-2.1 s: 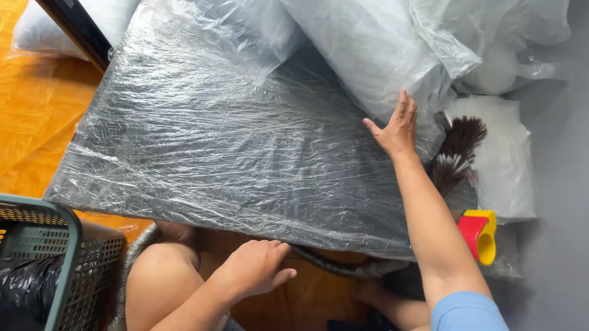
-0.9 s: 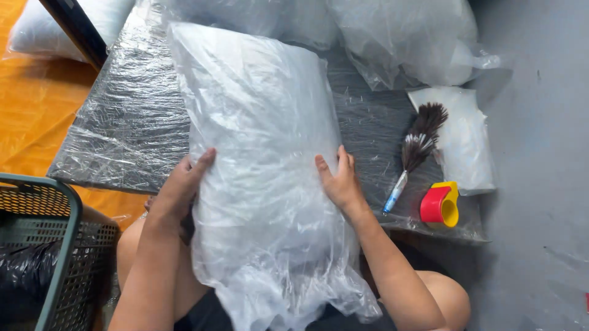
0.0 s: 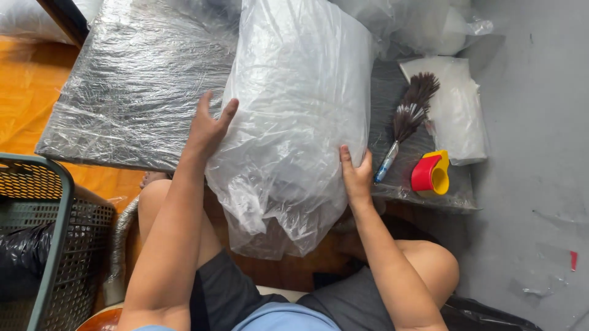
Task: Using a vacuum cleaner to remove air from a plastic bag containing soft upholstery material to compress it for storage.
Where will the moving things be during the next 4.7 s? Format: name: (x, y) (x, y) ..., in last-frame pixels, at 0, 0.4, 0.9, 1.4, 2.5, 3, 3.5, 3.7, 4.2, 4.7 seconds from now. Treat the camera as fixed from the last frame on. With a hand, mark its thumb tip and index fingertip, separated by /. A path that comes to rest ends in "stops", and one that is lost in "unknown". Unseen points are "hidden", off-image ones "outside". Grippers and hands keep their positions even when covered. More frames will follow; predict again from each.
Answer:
white pillow in clear plastic bag: (294, 115) (293, 118) (307, 124) (313, 129) (314, 116) (314, 118) (285, 115) (252, 108) (269, 90) (248, 100)
dark feather duster with blue handle: (407, 121) (407, 121) (419, 126) (380, 112) (416, 111) (407, 92) (401, 64) (350, 68) (416, 65) (400, 81)
left hand: (235, 99)/(215, 91) (261, 208)/(269, 166) (240, 235)/(251, 215) (270, 216)/(269, 208) (265, 255)/(263, 256) (280, 153)/(234, 106) (217, 153)/(195, 114) (153, 97)/(120, 62) (241, 143)/(205, 88) (171, 144)/(148, 86)
right hand: (342, 144)/(357, 144) (378, 167)/(398, 162) (403, 166)/(401, 166) (390, 171)/(397, 160) (393, 169)/(407, 164) (410, 140)/(416, 136) (400, 125)/(397, 134) (372, 132)/(378, 131) (389, 118)/(385, 137) (365, 142)/(357, 158)

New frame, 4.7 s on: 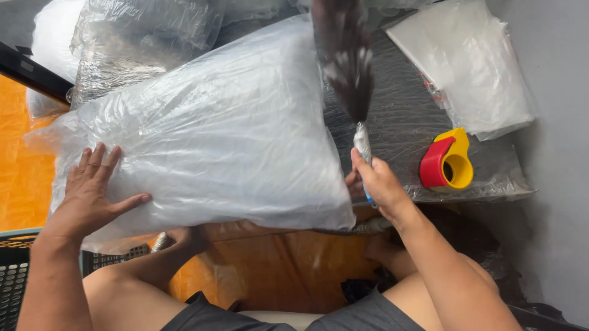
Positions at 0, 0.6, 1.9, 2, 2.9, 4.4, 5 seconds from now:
white pillow in clear plastic bag: (212, 138) (196, 142) (210, 153) (209, 153) (206, 158) (200, 153) (192, 155)
dark feather duster with blue handle: (350, 83) (369, 110) stops
left hand: (147, 203)/(115, 152) (281, 141)/(267, 113) (263, 167)/(268, 123) (270, 154)/(266, 124) (271, 139)/(262, 140) (275, 179)/(240, 150) (275, 194)/(243, 158)
right hand: (356, 152)/(354, 173) (330, 123)/(339, 116) (310, 136)/(312, 149) (309, 137)/(311, 148) (303, 143)/(311, 146) (287, 155)/(310, 148) (315, 152)/(318, 144)

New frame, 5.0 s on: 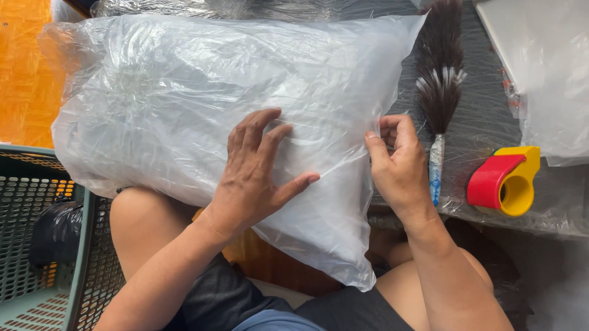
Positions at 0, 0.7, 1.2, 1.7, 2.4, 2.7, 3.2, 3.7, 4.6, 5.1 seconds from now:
white pillow in clear plastic bag: (235, 115) (260, 124) (245, 127) (247, 114) (186, 138) (195, 133) (242, 129) (206, 135) (197, 135) (216, 136)
dark feather duster with blue handle: (440, 94) (440, 94) (469, 86) (277, 161) (198, 190) (211, 159) (123, 176) (191, 169) (188, 92) (324, 152)
left hand: (317, 176)/(290, 129) (123, 130)/(115, 126) (114, 140)/(127, 149) (164, 165)/(200, 163) (92, 157)/(93, 158) (103, 157)/(99, 156) (162, 166)/(157, 162) (116, 158)/(118, 162) (124, 162)/(117, 149) (173, 187)/(140, 156)
right hand: (371, 137)/(376, 128) (412, 154)/(455, 137) (479, 134)/(481, 138) (303, 242)/(322, 206) (251, 242)/(260, 225) (284, 233)/(285, 213) (229, 241)/(237, 198) (264, 261)/(287, 213) (360, 152)/(346, 198) (385, 258)/(408, 228)

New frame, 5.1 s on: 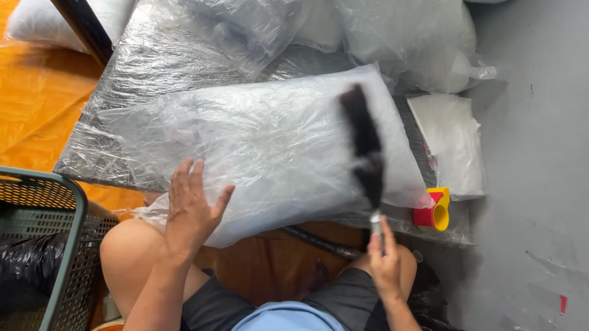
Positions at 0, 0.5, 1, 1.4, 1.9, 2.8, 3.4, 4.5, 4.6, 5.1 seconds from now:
white pillow in clear plastic bag: (271, 152) (277, 148) (300, 166) (286, 147) (258, 136) (232, 133) (245, 132) (250, 130) (242, 126) (257, 124)
dark feather duster with blue handle: (368, 165) (429, 139) (429, 139) (429, 139) (412, 142) (373, 129) (149, 232) (334, 143) (380, 108) (216, 117)
left hand: (232, 189)/(197, 163) (233, 236)/(211, 193) (227, 232)/(213, 196) (182, 102)/(150, 101) (191, 158)/(168, 125) (139, 153)/(123, 159) (61, 157)/(74, 158) (216, 190)/(175, 154) stops
right hand: (374, 238)/(383, 219) (403, 186)/(427, 170) (417, 174)/(429, 180) (424, 158)/(430, 156) (397, 177)/(397, 183) (382, 151)/(379, 152) (227, 259)/(217, 234) (371, 204)/(374, 180) (392, 168)/(399, 152) (294, 162)/(283, 138)

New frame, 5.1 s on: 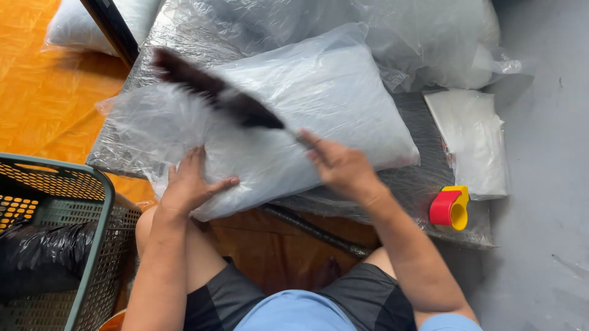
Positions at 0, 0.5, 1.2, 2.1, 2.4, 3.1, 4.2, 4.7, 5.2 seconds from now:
white pillow in clear plastic bag: (276, 120) (264, 122) (269, 125) (324, 145) (344, 121) (344, 125) (343, 146) (362, 139) (336, 140)
dark feather duster with blue handle: (241, 106) (420, 124) (438, 157) (421, 152) stops
gray vacuum hose with nozzle: (341, 243) (341, 243) (341, 243) (341, 243) (341, 243) (341, 243) (341, 243) (423, 255) (444, 255)
left hand: (238, 179)/(203, 147) (233, 175)/(201, 146) (207, 161)/(191, 155) (338, 228)/(307, 202) (362, 195)/(340, 169) (268, 194)/(268, 184) (352, 252)/(353, 224) (374, 227)/(396, 205) (354, 232)/(341, 212)
right hand: (311, 154)/(302, 131) (427, 174)/(434, 160) (427, 208)/(442, 198) (351, 204)/(365, 191) (415, 165)/(410, 155) (396, 226)/(404, 222) (447, 253)/(456, 255) (419, 253)/(438, 255) (439, 250)/(451, 253)

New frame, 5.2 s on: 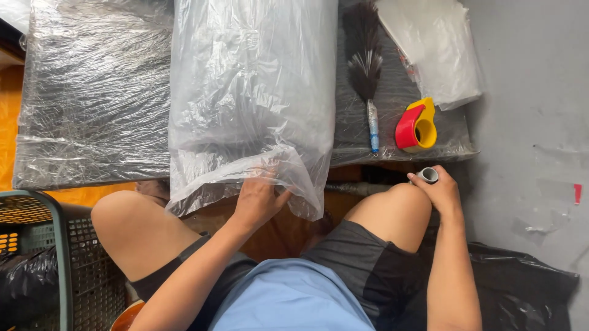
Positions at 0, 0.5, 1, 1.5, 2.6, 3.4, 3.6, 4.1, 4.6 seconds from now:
gray vacuum hose with nozzle: (427, 177) (374, 207) (314, 221) (317, 224) (312, 216) (314, 220) stops
left hand: (299, 188)/(281, 171) (276, 175)/(272, 174) (289, 170)/(285, 170) (294, 171)/(278, 173) (291, 169)/(279, 153) (284, 175)/(297, 167) (293, 172)/(301, 163) (305, 176)/(301, 167) (296, 174)/(294, 172)
right hand: (410, 177)/(424, 176) (378, 192)/(401, 196) (288, 203)/(301, 170) (289, 188)/(294, 183) (308, 184)/(305, 170) (302, 178)/(319, 167) (302, 179)/(318, 170) (304, 176)/(320, 170) (303, 174)/(319, 169)

